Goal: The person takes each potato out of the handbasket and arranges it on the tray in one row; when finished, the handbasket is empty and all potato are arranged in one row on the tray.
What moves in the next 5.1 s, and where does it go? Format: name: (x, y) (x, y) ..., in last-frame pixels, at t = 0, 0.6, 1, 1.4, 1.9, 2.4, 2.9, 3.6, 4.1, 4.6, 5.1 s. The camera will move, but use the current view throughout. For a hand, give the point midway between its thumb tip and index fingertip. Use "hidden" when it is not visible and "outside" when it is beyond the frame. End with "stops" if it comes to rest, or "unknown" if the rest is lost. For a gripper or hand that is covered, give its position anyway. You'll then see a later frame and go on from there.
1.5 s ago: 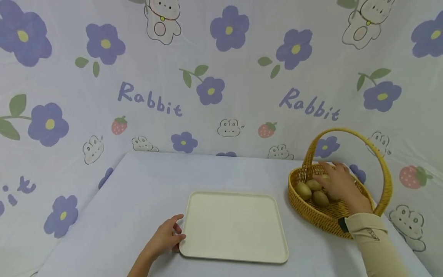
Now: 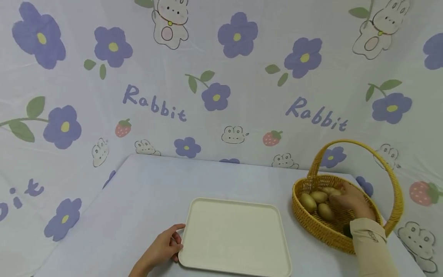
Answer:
yellow-brown potato: (336, 197) (260, 184) (219, 205) (205, 206) (197, 206) stops
round brown potato: (326, 212) (326, 212) (326, 212) (326, 212) (326, 212) (326, 212) (326, 212) (326, 212) (325, 211) (323, 192) (275, 181)
right hand: (325, 185) (257, 180) (220, 199) (208, 200) (202, 199) (219, 184) (289, 166) (328, 173) (319, 199) (312, 182) (272, 171)

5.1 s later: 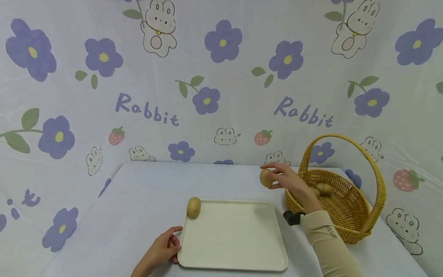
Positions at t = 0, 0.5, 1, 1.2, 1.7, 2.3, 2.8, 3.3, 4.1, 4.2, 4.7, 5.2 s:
round brown potato: (267, 178) (234, 192) (212, 207) stops
spotted oval potato: (324, 189) (324, 189) (324, 189) (324, 189) (324, 189) (324, 189) (324, 189) (324, 189) (324, 189) (324, 189) (324, 190) (318, 175)
right hand: (263, 168) (234, 185) (215, 201) (212, 201) (214, 200) (217, 198) (261, 171) (312, 162) (324, 173) (322, 176) (317, 185) (311, 167)

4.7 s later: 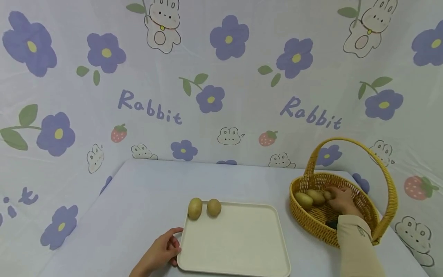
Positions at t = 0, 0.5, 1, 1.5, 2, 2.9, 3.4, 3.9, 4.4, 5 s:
spotted oval potato: (330, 195) (324, 180) (266, 181) (234, 204) (231, 208) stops
right hand: (322, 189) (317, 171) (267, 172) (236, 192) (232, 198) (234, 200) (236, 197) (281, 166) (326, 159) (312, 178)

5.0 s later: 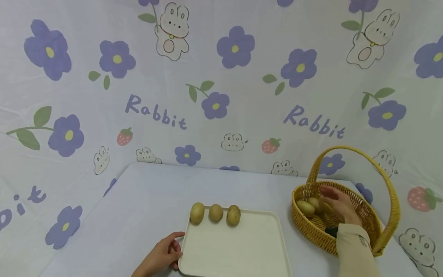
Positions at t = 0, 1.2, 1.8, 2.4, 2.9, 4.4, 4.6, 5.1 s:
pale yellow potato: (316, 205) (282, 171) (253, 216) stops
right hand: (315, 187) (280, 167) (252, 207) (251, 210) (255, 210) (327, 174) (317, 182) (303, 197)

